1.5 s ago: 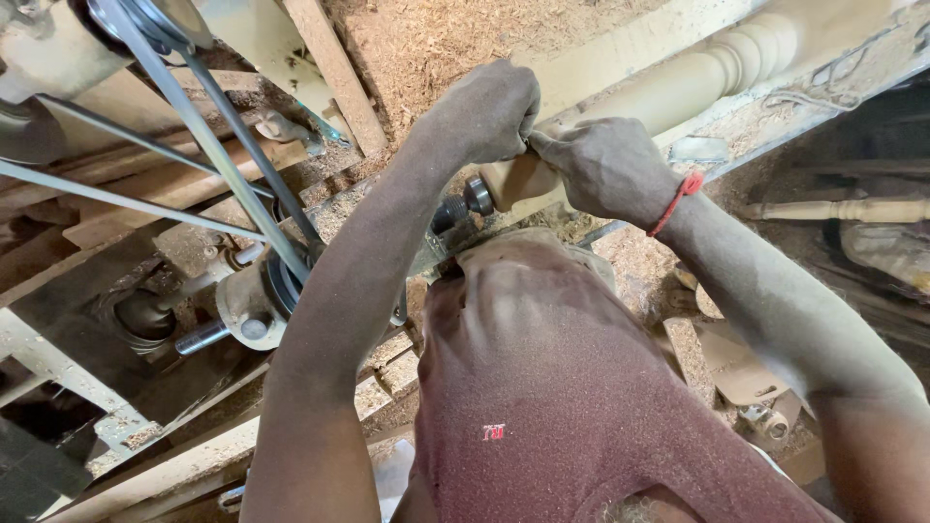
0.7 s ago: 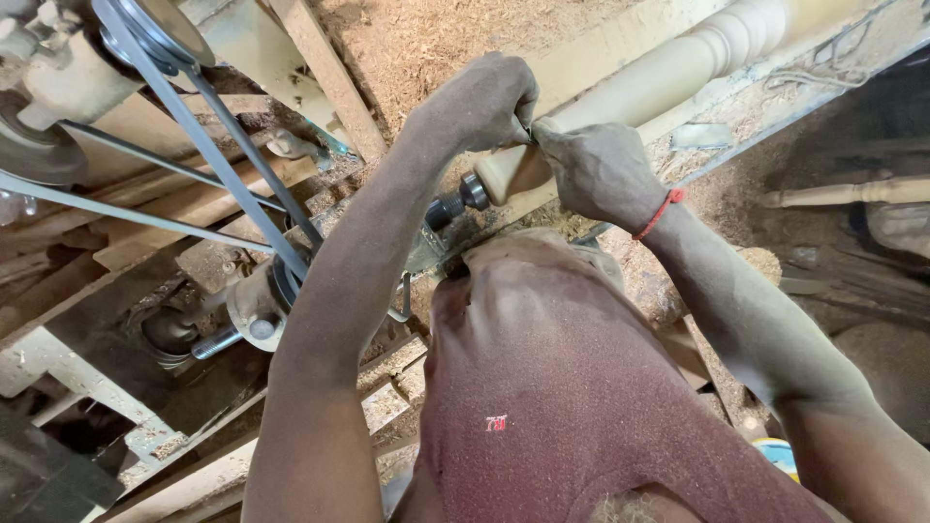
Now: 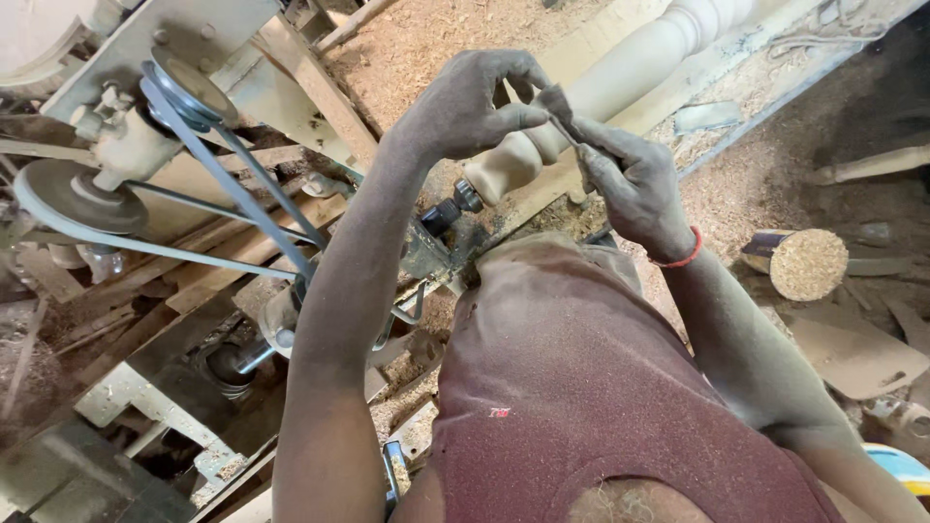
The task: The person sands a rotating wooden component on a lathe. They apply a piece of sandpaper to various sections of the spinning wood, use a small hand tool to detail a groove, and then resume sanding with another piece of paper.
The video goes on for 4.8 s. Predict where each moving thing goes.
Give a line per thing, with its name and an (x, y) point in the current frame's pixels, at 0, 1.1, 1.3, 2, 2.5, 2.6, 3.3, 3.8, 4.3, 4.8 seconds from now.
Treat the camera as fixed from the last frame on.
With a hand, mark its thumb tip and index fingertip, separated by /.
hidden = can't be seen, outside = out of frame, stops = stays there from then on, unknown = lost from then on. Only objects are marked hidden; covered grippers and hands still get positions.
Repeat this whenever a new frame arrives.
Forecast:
folded strip of brown sandpaper: (561, 116) (596, 158) (590, 159) (579, 149) (547, 143) (549, 145) (541, 130) (541, 118) stops
left hand: (539, 118)/(539, 101) (488, 160)/(490, 150) (489, 157)/(491, 146) (494, 144)/(504, 124) (539, 118)/(542, 99) (537, 115)/(542, 100) (539, 134)/(530, 117) (548, 138)/(535, 107) (550, 139)/(534, 110) (547, 131)/(528, 116)
right hand: (585, 148)/(573, 120) (611, 189)/(601, 163) (606, 190)/(597, 164) (595, 181)/(583, 158) (563, 150)/(541, 131) (562, 149)/(542, 132) (540, 144)/(544, 112) (541, 149)/(549, 122) (547, 150)/(546, 122) (548, 141)/(541, 121)

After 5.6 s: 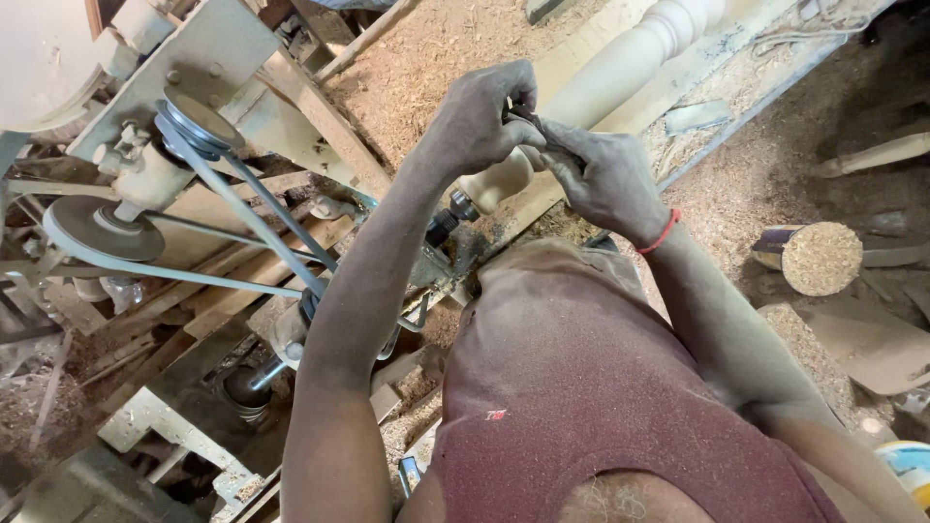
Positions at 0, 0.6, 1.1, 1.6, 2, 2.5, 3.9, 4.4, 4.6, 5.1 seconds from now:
folded strip of brown sandpaper: (529, 119) (532, 133) (538, 126) (534, 130) (538, 130) (533, 127) (530, 128) (539, 126) (547, 111) (545, 119)
left hand: (539, 132)/(521, 115) (535, 144)/(525, 122) (543, 137)/(534, 121) (542, 144)/(525, 125) (543, 139)/(525, 133) (540, 142)/(529, 122) (544, 143)/(525, 131) (549, 136)/(526, 130) (558, 125)/(533, 120) (549, 126)/(545, 100)
right hand: (544, 158)/(537, 121) (534, 157)/(536, 134) (536, 150)/(537, 130) (537, 156)/(530, 134) (545, 156)/(539, 137) (542, 159)/(539, 135) (534, 150)/(528, 139) (544, 144)/(541, 149) (563, 137)/(555, 122) (563, 152)/(560, 123)

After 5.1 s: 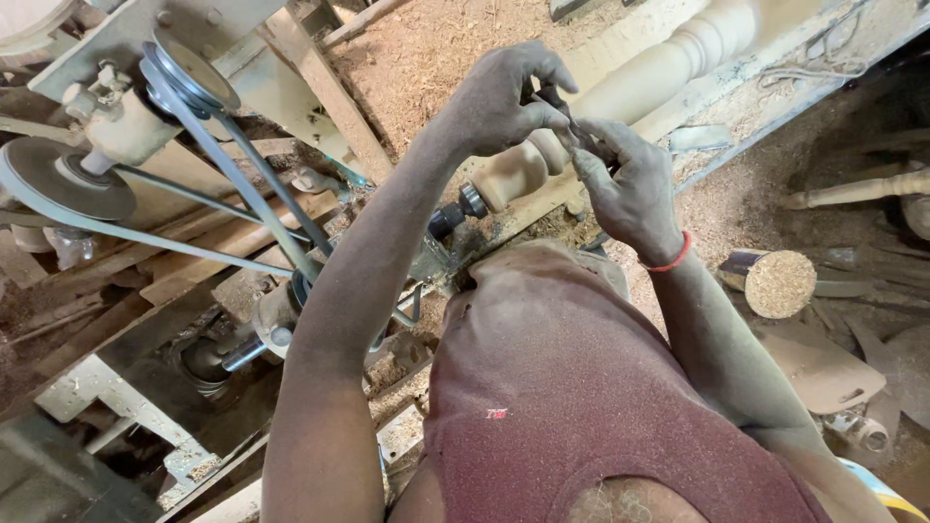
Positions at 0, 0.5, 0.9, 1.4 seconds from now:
folded strip of brown sandpaper: (562, 112) (541, 124) (536, 135) (535, 139)
left hand: (564, 120)/(564, 93) (536, 131)/(534, 120) (534, 140)/(523, 130) (529, 139)/(522, 132)
right hand: (578, 150)/(578, 118) (556, 167)/(559, 132) (548, 173)/(542, 140) (555, 174)/(541, 144)

